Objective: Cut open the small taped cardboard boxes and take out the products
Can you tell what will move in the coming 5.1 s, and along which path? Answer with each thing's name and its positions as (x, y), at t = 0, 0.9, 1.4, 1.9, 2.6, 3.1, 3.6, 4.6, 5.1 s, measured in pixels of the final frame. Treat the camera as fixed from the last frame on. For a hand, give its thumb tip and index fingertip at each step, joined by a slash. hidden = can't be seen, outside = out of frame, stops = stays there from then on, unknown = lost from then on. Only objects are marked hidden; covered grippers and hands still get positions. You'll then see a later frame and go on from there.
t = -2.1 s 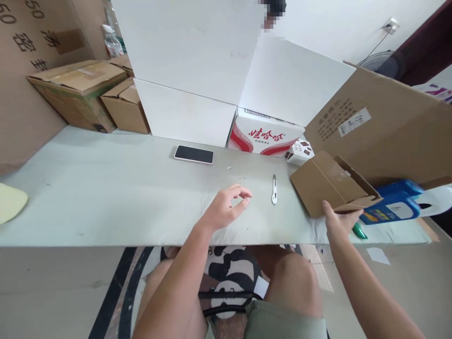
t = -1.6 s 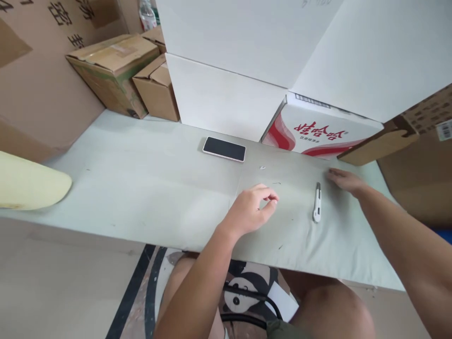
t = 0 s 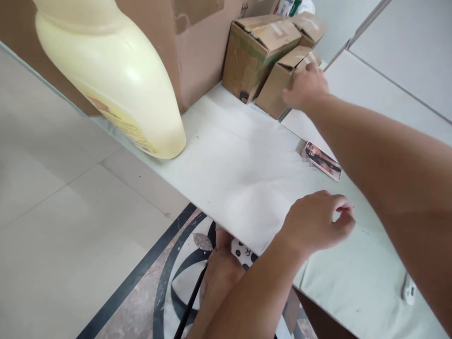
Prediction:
small taped brown cardboard box: (284, 85) (301, 150) (409, 256) outside outside outside outside outside outside
white utility knife: (409, 288) (409, 288) (409, 288) (414, 269) hidden hidden outside outside outside
left hand: (349, 219)/(350, 224) (291, 171)/(286, 162) (353, 199)/(356, 202) (424, 250)/(424, 251) (450, 307)/(428, 303) outside outside outside outside/(442, 315)
right hand: (280, 91)/(288, 82) (346, 202)/(343, 180) (410, 291)/(412, 283) (412, 292)/(410, 282) unknown

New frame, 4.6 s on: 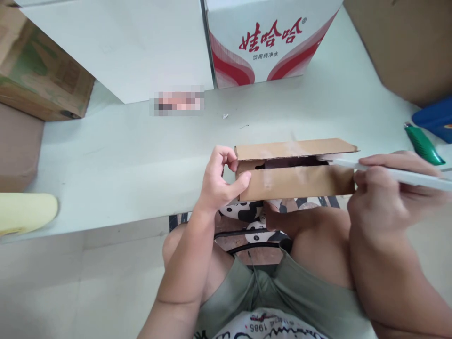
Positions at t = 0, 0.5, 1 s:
small taped brown cardboard box: (295, 169) (300, 172) (304, 178)
white utility knife: (354, 145) (357, 137) (322, 136)
left hand: (247, 173)/(235, 166) (242, 159)/(239, 166) (261, 175)/(266, 187)

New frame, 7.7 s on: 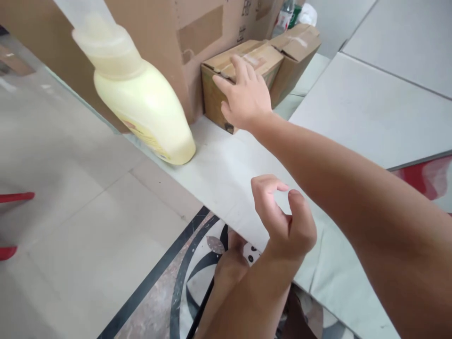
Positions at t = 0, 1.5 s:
left hand: (292, 194)/(294, 195) (442, 246)/(445, 229)

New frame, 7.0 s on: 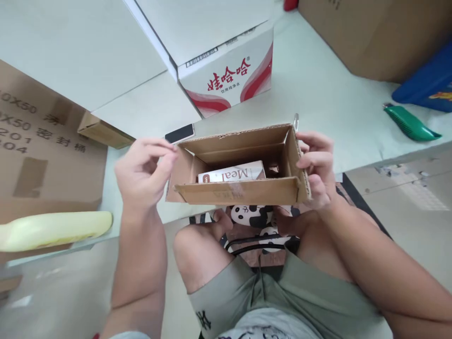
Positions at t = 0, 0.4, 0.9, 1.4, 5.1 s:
cardboard box with green print: (239, 169) (247, 178) (230, 153) hidden (218, 136)
white Super Meal product box: (232, 173) (247, 173) (242, 123) hidden hidden
left hand: (182, 157)/(181, 163) (246, 193)/(261, 161) (237, 152)/(235, 113) unknown

